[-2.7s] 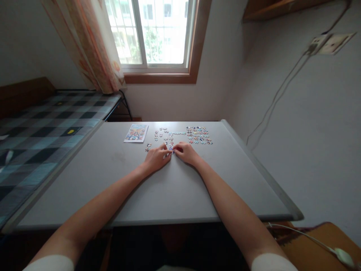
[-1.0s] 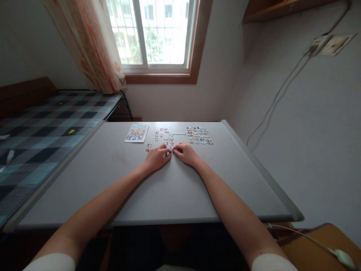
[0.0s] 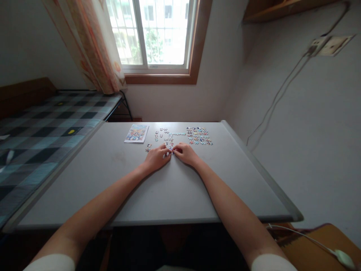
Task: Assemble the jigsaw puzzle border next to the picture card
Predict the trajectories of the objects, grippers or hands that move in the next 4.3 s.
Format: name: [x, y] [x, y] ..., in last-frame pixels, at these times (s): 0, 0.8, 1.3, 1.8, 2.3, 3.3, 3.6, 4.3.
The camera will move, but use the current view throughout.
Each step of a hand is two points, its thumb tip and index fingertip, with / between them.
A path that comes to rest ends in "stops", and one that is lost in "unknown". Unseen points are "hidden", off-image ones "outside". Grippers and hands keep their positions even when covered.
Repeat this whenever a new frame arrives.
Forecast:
left hand: [170, 155]/[171, 154] [170, 155]/[171, 154] [170, 155]/[171, 154] [171, 155]/[171, 154] [170, 154]/[171, 152] [149, 144]/[145, 145] [149, 147]/[144, 149] [148, 150]/[145, 151]
right hand: [174, 151]/[172, 152] [174, 151]/[172, 152] [174, 151]/[172, 152] [174, 151]/[172, 152] [175, 148]/[172, 149] [188, 141]/[182, 143] [186, 141]/[181, 147] [182, 141]/[179, 147]

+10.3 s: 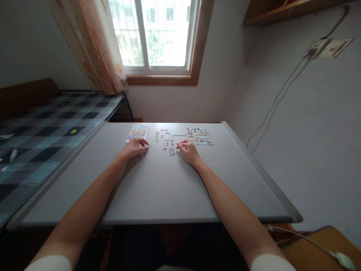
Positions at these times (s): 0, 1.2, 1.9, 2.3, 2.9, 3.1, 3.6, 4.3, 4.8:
jigsaw piece with dark blue patch: [167, 144] [167, 144] [167, 144] [167, 144] [167, 144] [167, 144] [165, 142] [180, 143] [176, 145]
left hand: [148, 148]/[148, 146] [150, 146]/[150, 146] [149, 146]/[151, 144] [151, 145]/[150, 144] [147, 143]/[147, 143] [147, 143]/[148, 143] [150, 144]/[150, 144] [171, 148]/[172, 144] [173, 148]/[173, 143]
right hand: [178, 144]/[176, 148] [177, 144]/[176, 148] [177, 144]/[176, 149] [177, 144]/[176, 149] [170, 143]/[169, 142] [166, 143]/[166, 143] [162, 144]/[164, 142] [179, 141]/[182, 141] [178, 144]/[179, 143]

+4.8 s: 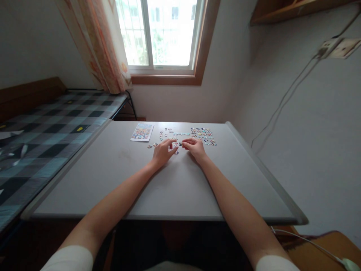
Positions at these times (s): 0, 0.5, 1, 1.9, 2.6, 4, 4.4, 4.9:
jigsaw piece with dark blue patch: [180, 144] [178, 146] [179, 148] [178, 151] stops
left hand: [177, 147]/[176, 142] [177, 148]/[177, 146] [175, 150]/[175, 148] [177, 153]/[176, 152] stops
right hand: [182, 143]/[182, 142] [179, 145]/[180, 144] [181, 147]/[180, 147] [179, 150]/[178, 150] stops

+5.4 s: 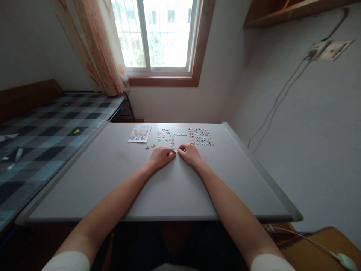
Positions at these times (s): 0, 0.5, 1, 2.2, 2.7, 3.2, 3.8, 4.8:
dark patterned jigsaw piece: [169, 133] [169, 133] [169, 133] [169, 133] [169, 133] [169, 133] [169, 133] [184, 135]
left hand: [175, 155]/[175, 154] [174, 154]/[175, 155] [175, 155]/[175, 156] [175, 155]/[173, 158] [175, 155]/[177, 154] [176, 154]/[176, 155] [164, 142]/[166, 142] [170, 148]/[172, 147]
right hand: [179, 150]/[178, 151] [179, 150]/[177, 150] [179, 150]/[177, 150] [179, 150]/[177, 151] [179, 150]/[177, 151] [178, 142]/[176, 142] [168, 132]/[170, 132] [185, 133]/[186, 134]

